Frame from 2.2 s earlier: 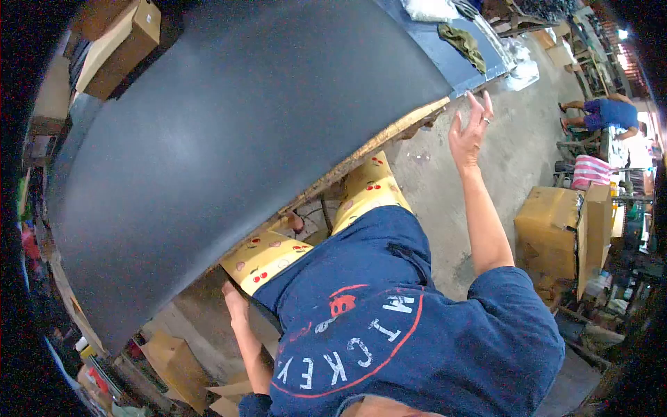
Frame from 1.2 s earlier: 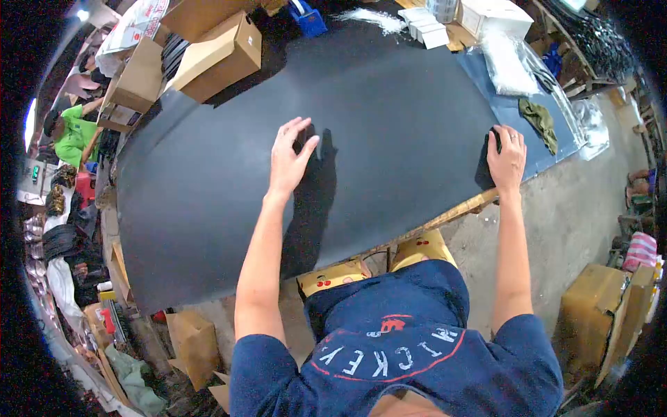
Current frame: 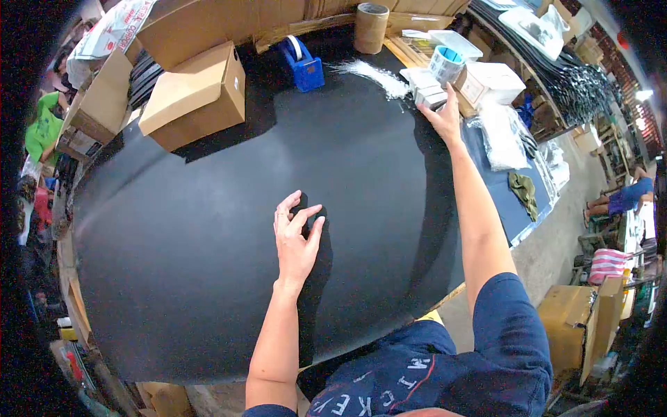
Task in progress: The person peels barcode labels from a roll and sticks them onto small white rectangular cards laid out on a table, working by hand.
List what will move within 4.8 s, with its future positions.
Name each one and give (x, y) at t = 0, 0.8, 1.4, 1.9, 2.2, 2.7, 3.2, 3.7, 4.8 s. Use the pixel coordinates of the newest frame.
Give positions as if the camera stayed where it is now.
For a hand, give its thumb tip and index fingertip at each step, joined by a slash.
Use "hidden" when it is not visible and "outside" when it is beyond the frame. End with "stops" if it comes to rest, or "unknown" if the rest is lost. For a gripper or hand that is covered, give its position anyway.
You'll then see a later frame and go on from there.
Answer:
stack of white cards: (434, 98) (437, 99) (456, 101) (396, 176) (335, 231) (326, 236) (285, 218) (295, 227) (202, 225)
left hand: (321, 220)/(319, 208) (321, 220)/(318, 209) (324, 221)/(321, 209) (332, 227)/(324, 200) (345, 248)/(339, 199) (341, 246)/(337, 201) (279, 210)/(290, 194) (308, 222)/(303, 207) (202, 217)/(203, 208)
right hand: (419, 105)/(450, 83) (422, 103)/(453, 85) (450, 95)/(457, 94) (422, 153)/(408, 153) (337, 214)/(318, 205) (331, 227)/(311, 223) (339, 202)/(322, 201) (314, 238)/(315, 217) (270, 209)/(269, 189)

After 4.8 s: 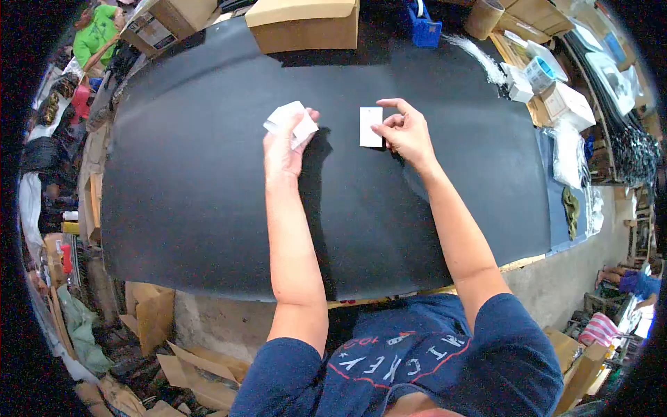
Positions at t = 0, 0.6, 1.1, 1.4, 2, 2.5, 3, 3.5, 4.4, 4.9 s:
stack of white cards: (291, 124) (327, 127) (323, 122) (345, 125) (350, 128) (376, 137) (333, 128) (343, 122) (379, 137) (357, 129)
white card: (371, 126) (366, 140) stops
white card: hidden hidden hidden hidden hidden (403, 143) (434, 128) (421, 137) stops
white card: hidden hidden hidden hidden hidden hidden hidden hidden (410, 141) (448, 132)
left hand: (300, 113)/(299, 108) (342, 127)/(334, 114) (330, 115)/(329, 107) (354, 122)/(349, 111) (368, 130)/(359, 118) (395, 142)/(387, 132) (354, 123)/(348, 119) (349, 114)/(351, 106) (401, 144)/(390, 126) (376, 125)/(369, 118)
right hand: (375, 128)/(378, 111) (371, 122)/(379, 106) (394, 129)/(395, 114) (396, 131)/(400, 116) (396, 127)/(395, 115) (398, 131)/(400, 129) (435, 122)/(435, 120) (422, 126)/(424, 116) (402, 133)/(400, 120) (448, 124)/(449, 111)

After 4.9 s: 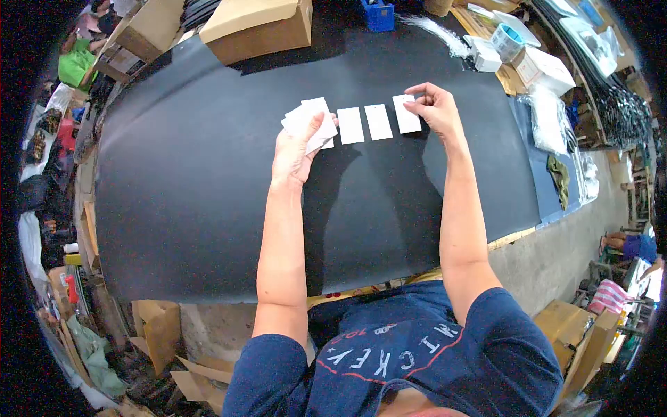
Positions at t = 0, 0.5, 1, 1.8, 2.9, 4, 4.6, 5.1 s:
stack of white cards: (310, 124) (323, 121) (336, 125) (330, 125) (347, 128) (340, 128) (360, 133) (350, 127)
white card: hidden hidden (366, 122) (424, 116) stops
left hand: (325, 116)/(321, 111) (337, 124)/(329, 110) (354, 130)/(342, 113) (336, 122)/(334, 111) (357, 131)/(347, 115) (355, 126)/(350, 115) (370, 138)/(359, 120) (363, 132)/(351, 114)
right hand: (407, 104)/(407, 91) (400, 111)/(404, 100) (359, 120)/(359, 106) (423, 111)/(423, 98) (443, 104)/(448, 95) (466, 103)/(467, 91) (463, 99)/(469, 89) (465, 123)/(464, 102)

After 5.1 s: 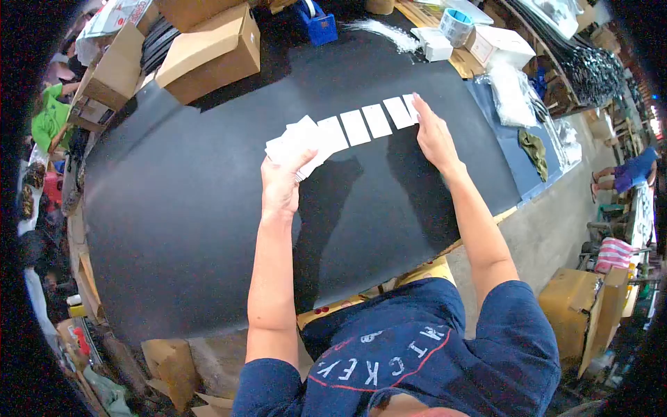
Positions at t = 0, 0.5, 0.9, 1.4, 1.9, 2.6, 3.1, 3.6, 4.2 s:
stack of white cards: (301, 147) (331, 164) (317, 162) (308, 154) (320, 155) (328, 161) stops
white card: hidden hidden (368, 154) (436, 99) (434, 104) stops
white card: hidden hidden hidden hidden hidden hidden hidden (389, 144) (465, 98)
left hand: (313, 150)/(301, 133) (346, 172)/(338, 154) (341, 168)/(337, 156) (313, 150)/(312, 138) (333, 158)/(322, 141) (343, 161)/(342, 147) (345, 165)/(338, 148) (353, 167)/(346, 150) (342, 162)/(335, 144)
right hand: (421, 117)/(416, 96) (419, 116)/(413, 97) (369, 152)/(367, 134) (434, 92)/(434, 86) (395, 103)/(395, 95) (453, 94)/(456, 91) (446, 90)/(455, 83) (387, 132)/(388, 133) (468, 92)/(478, 87)

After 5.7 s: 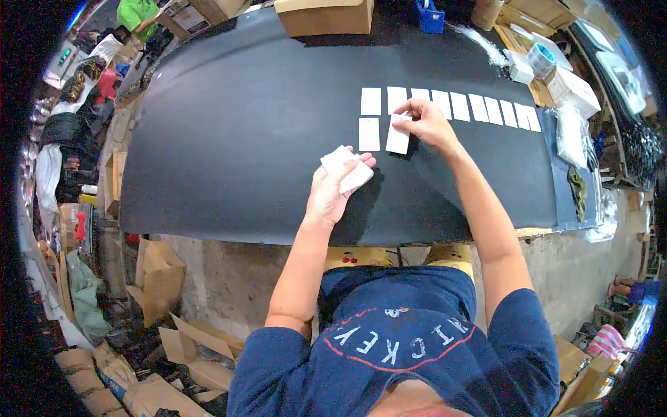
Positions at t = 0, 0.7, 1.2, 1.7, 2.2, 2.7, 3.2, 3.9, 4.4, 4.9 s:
stack of white cards: (347, 169) (380, 174) (389, 173) (399, 171) (413, 172) (417, 173) (430, 169) (435, 170) (443, 168) (452, 172)
white card: hidden (402, 173) (422, 136) stops
white card: hidden hidden hidden (424, 168) (440, 136) stops
white card: hidden hidden hidden hidden hidden (448, 166) (459, 136) stops
left hand: (354, 161)/(351, 149) (394, 168)/(389, 156) (395, 170)/(399, 159) (418, 172)/(410, 156) (421, 176)/(416, 162) (439, 178)/(431, 162) (437, 172)/(436, 160) (443, 166)/(446, 161) (453, 172)/(448, 157) (462, 174)/(462, 165)
right hand: (395, 123)/(397, 115) (392, 158)/(388, 144) (419, 125)/(421, 117) (423, 156)/(420, 146) (439, 126)/(444, 120) (448, 152)/(447, 142) (459, 126)/(461, 116) (481, 131)/(482, 124) (484, 125)/(487, 122) (502, 134)/(503, 124)

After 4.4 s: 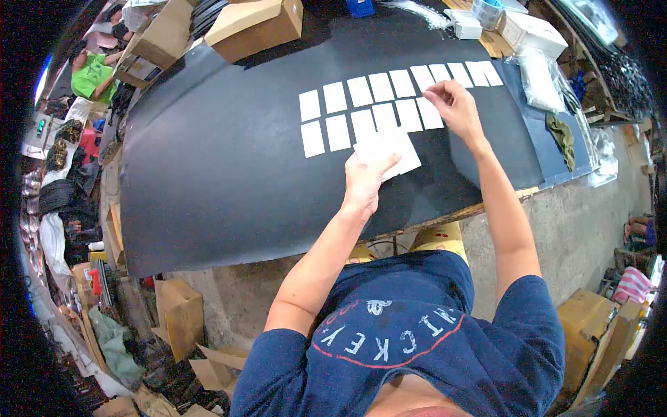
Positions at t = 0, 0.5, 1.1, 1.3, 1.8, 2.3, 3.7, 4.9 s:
stack of white cards: (387, 153) (399, 155) (406, 149) (407, 150) (407, 150) (403, 152) (403, 154) (486, 44)
white card: hidden hidden (432, 148) (453, 120) (469, 105) hidden (469, 106) (469, 106)
white card: hidden hidden hidden hidden hidden (471, 106) (486, 104) (486, 104)
left hand: (398, 155)/(391, 141) (409, 154)/(411, 145) (424, 151)/(413, 137) (424, 152)/(415, 139) (416, 151)/(410, 139) (410, 136)/(415, 141) (407, 138)/(416, 143) (238, 108)/(245, 103)
right hand: (425, 96)/(430, 92) (454, 98)/(454, 87) (433, 129)/(434, 126) (455, 107)/(455, 101) (469, 95)/(474, 85) (471, 103)/(472, 96) (503, 95)/(503, 86) (490, 46)/(483, 35)

